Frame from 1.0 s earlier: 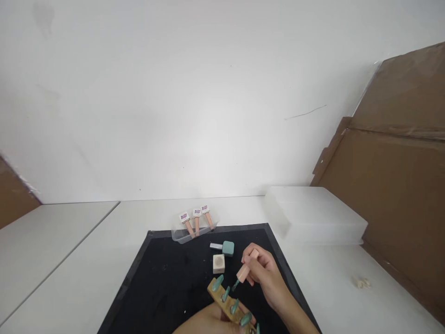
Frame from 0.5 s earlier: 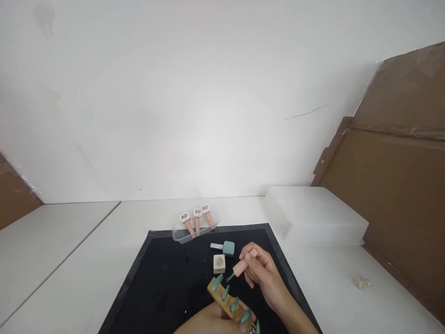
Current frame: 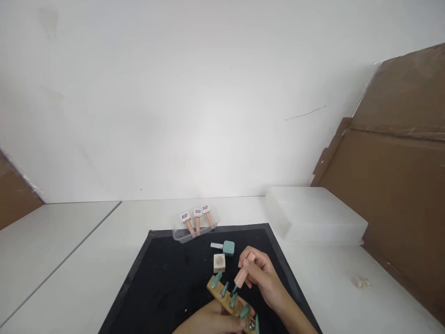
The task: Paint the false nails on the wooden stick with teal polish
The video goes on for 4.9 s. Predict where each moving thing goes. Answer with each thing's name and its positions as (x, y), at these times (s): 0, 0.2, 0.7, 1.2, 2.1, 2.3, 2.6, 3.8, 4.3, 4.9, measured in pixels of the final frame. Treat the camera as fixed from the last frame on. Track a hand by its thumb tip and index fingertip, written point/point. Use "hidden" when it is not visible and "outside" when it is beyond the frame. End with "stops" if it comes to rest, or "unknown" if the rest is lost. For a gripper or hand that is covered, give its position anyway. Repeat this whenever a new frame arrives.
pink-handled nail polish brush: (244, 272) (243, 275) (242, 273) (242, 270) (242, 264) (243, 263) (240, 269) (242, 263) stops
left hand: (250, 326)/(252, 314) (251, 325)/(252, 315) (250, 322)/(252, 311) (252, 320)/(251, 311) (250, 327)/(251, 313) (250, 325)/(251, 313) (252, 325)/(252, 312) (251, 326)/(252, 312) (251, 326)/(252, 314) outside/(253, 317)
right hand: (243, 258)/(240, 269) (241, 258)/(240, 271) (241, 257)/(239, 270) (238, 258)/(241, 269) (238, 252)/(241, 262) (241, 251)/(243, 260) (235, 256)/(239, 266) (239, 251)/(241, 261) stops

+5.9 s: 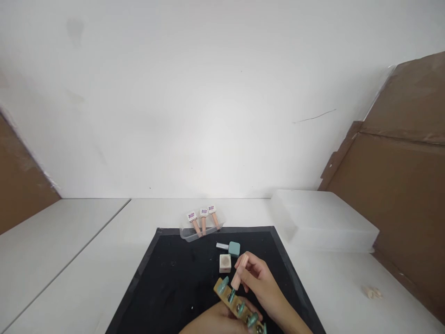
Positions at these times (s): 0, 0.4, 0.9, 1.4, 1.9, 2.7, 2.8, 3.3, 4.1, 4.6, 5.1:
wooden stick with teal false nails: (239, 310) (238, 310) (235, 305) (232, 306) (230, 305) (229, 304) (229, 303) (225, 283) stops
pink-handled nail polish brush: (239, 274) (242, 268) (242, 271) (239, 275) (240, 273) (243, 268) (244, 267) (264, 258) (257, 271) (254, 273) (253, 274)
left hand: outside/(260, 318) outside/(259, 318) (245, 331)/(255, 316) outside/(251, 327) outside/(247, 326) (234, 332)/(243, 326) (234, 329)/(244, 323) (243, 290)/(241, 282) (241, 290)/(240, 284) stops
right hand: (236, 264)/(237, 273) (241, 257)/(242, 267) (243, 262)/(239, 263) (239, 270)/(237, 271) (241, 267)/(239, 269) (243, 262)/(242, 264) (244, 261)/(243, 263) (268, 241)/(265, 252) (246, 257)/(260, 271) (245, 261)/(260, 277) (242, 265)/(260, 278)

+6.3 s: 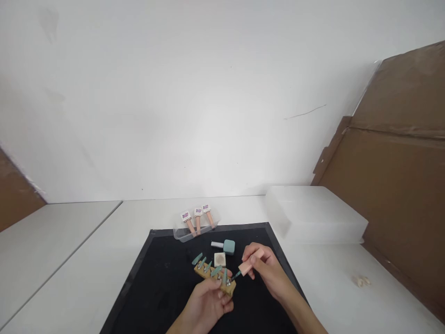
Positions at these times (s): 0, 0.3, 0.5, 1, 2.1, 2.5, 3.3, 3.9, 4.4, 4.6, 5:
wooden stick with teal false nails: (213, 277) (213, 277) (215, 279) (223, 284) (224, 285) (228, 295) (229, 294) (224, 285) (226, 288) (226, 289) (228, 294)
pink-handled nail polish brush: (249, 263) (246, 266) (245, 262) (249, 268) (252, 263) (253, 264) (249, 269) (251, 253) (244, 269) (244, 268) (248, 261)
left hand: (221, 282)/(229, 275) (221, 280)/(228, 273) (223, 285)/(231, 279) (237, 293)/(241, 286) (236, 293)/(241, 287) (248, 305)/(246, 296) (250, 304)/(245, 295) (241, 296)/(242, 289) (242, 300)/(244, 293) (241, 301)/(244, 292) (244, 310)/(245, 300)
right hand: (250, 254)/(244, 261) (245, 260)/(240, 265) (244, 253)/(240, 261) (244, 253)/(246, 267) (246, 248)/(250, 263) (244, 247)/(253, 262) (238, 253)/(247, 267) (248, 244)/(251, 252) (237, 266)/(241, 268) (237, 264)/(241, 267) (241, 253)/(246, 260)

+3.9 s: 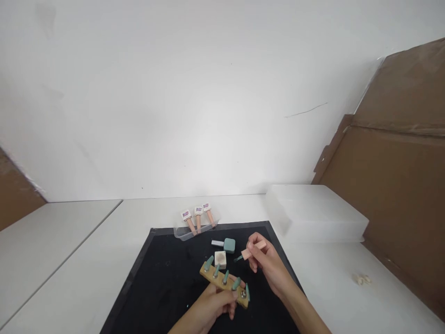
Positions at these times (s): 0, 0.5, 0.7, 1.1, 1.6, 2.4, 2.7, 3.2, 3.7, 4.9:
wooden stick with teal false nails: (225, 283) (226, 286) (227, 287) (228, 292) (234, 300) (230, 293) (231, 294) (231, 298) (236, 309) (232, 295)
pink-handled nail polish brush: (251, 250) (244, 266) (244, 265) (248, 259) (246, 273) (245, 266) (242, 268) (246, 259) (247, 273) (243, 262)
left hand: (241, 294)/(242, 287) (242, 298)/(245, 291) (241, 299)/(244, 290) (244, 307)/(246, 298) (255, 322)/(254, 312) (248, 311)/(249, 300) (246, 313)/(248, 300) (247, 321)/(251, 309) outside/(258, 327) (246, 319)/(248, 303)
right hand: (248, 242)/(251, 250) (237, 263)/(241, 266) (237, 262)/(241, 265) (241, 251)/(246, 258) (236, 263)/(242, 272) (238, 262)/(241, 267) (236, 266)/(238, 269) (240, 251)/(244, 260) (239, 258)/(244, 271) (240, 255)/(240, 261)

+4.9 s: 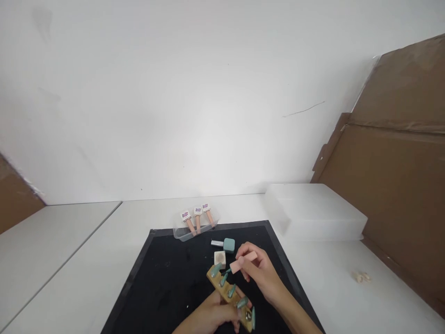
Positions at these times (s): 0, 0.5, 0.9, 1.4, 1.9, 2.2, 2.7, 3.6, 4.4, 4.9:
wooden stick with teal false nails: (230, 295) (232, 299) (233, 305) (233, 311) (236, 315) (236, 315) (234, 315) (236, 314) (234, 312) (230, 301)
pink-handled nail polish brush: (241, 263) (239, 263) (247, 254) (242, 254) (237, 266) (237, 265) (240, 262) (237, 266) (240, 261) (241, 260)
left hand: (244, 319)/(247, 303) (246, 323)/(250, 308) outside/(254, 324) outside outside outside outside outside outside (242, 332)/(250, 317)
right hand: (238, 255)/(239, 262) (236, 257)/(236, 263) (242, 245)/(244, 253) (241, 253)/(239, 252) (234, 257)/(235, 265) (234, 256)/(235, 265) (235, 253)/(239, 261) (231, 256)/(236, 266) (235, 249)/(241, 262) (238, 259)/(238, 259)

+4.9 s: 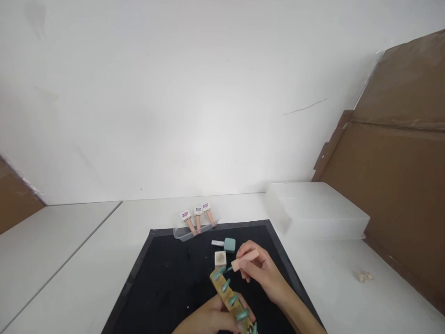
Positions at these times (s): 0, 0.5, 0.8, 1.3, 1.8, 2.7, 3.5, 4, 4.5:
wooden stick with teal false nails: (232, 302) (233, 303) (233, 303) (232, 303) (232, 304) (228, 295) (225, 286) (220, 279) (221, 280)
pink-handled nail polish brush: (243, 261) (239, 270) (239, 268) (240, 265) (242, 262) (249, 245) (255, 258) (253, 259) (255, 266)
left hand: outside/(252, 320) outside/(254, 318) outside/(252, 318) outside/(252, 319) (244, 333)/(253, 320) (245, 315)/(248, 298) (240, 296)/(242, 280) (237, 289)/(239, 271) (238, 290)/(241, 270)
right hand: (239, 260)/(240, 259) (235, 274)/(234, 270) (235, 271)/(234, 268) (237, 268)/(237, 265) (239, 265)/(239, 262) (247, 243)/(247, 244) (250, 248)/(252, 258) (248, 245)/(253, 260) (244, 247)/(255, 269)

